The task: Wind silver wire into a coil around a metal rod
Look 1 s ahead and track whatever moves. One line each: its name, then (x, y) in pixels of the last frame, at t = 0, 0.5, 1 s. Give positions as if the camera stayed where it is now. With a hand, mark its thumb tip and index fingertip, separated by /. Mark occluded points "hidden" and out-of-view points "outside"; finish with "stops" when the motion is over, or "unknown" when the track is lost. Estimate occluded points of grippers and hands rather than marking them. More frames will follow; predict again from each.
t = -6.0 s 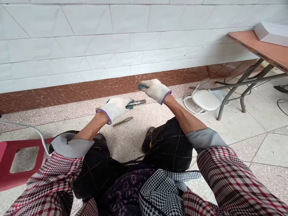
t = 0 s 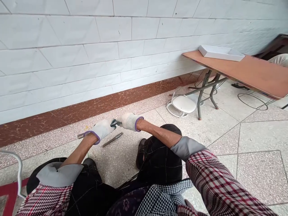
metal rod wound with silver wire: (99, 129) (101, 130) (108, 126)
left hand: (117, 126)/(116, 124) (116, 123)/(115, 119) (111, 119)/(110, 116)

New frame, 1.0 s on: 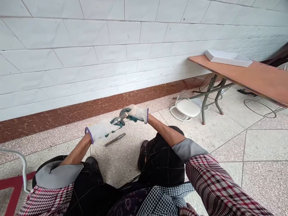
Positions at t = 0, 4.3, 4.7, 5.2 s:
metal rod wound with silver wire: (112, 125) (107, 117) (112, 121) (106, 126)
left hand: (116, 118)/(115, 115) (112, 117)/(114, 116) (119, 123)/(120, 124) (112, 126)/(113, 127)
right hand: (120, 117)/(120, 115) (112, 113)/(114, 111) (117, 109)/(118, 111) (125, 118)/(124, 118)

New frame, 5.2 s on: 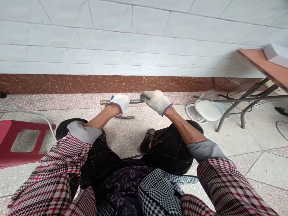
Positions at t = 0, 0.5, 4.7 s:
right hand: (143, 99)/(142, 99) (137, 105)/(135, 107) unknown

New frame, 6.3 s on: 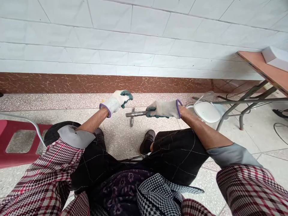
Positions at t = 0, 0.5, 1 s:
metal rod wound with silver wire: hidden (150, 93) (154, 97)
left hand: (130, 99)/(133, 99) (136, 101)/(138, 100) (136, 104)/(139, 103)

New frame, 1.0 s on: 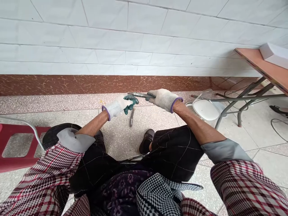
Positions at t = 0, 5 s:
metal rod wound with silver wire: (152, 97) (152, 89)
right hand: (146, 100)/(148, 100) (148, 91)/(149, 93)

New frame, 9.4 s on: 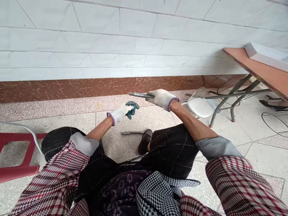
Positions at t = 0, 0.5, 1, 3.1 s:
metal rod wound with silver wire: (151, 97) (151, 95) (152, 101) (152, 103)
left hand: (134, 109)/(137, 108) (134, 104)/(137, 103) (138, 108)/(141, 105) (137, 114)/(139, 112)
right hand: (146, 100)/(147, 98) (148, 96)/(147, 97) (148, 103)/(146, 106) (149, 107)/(150, 108)

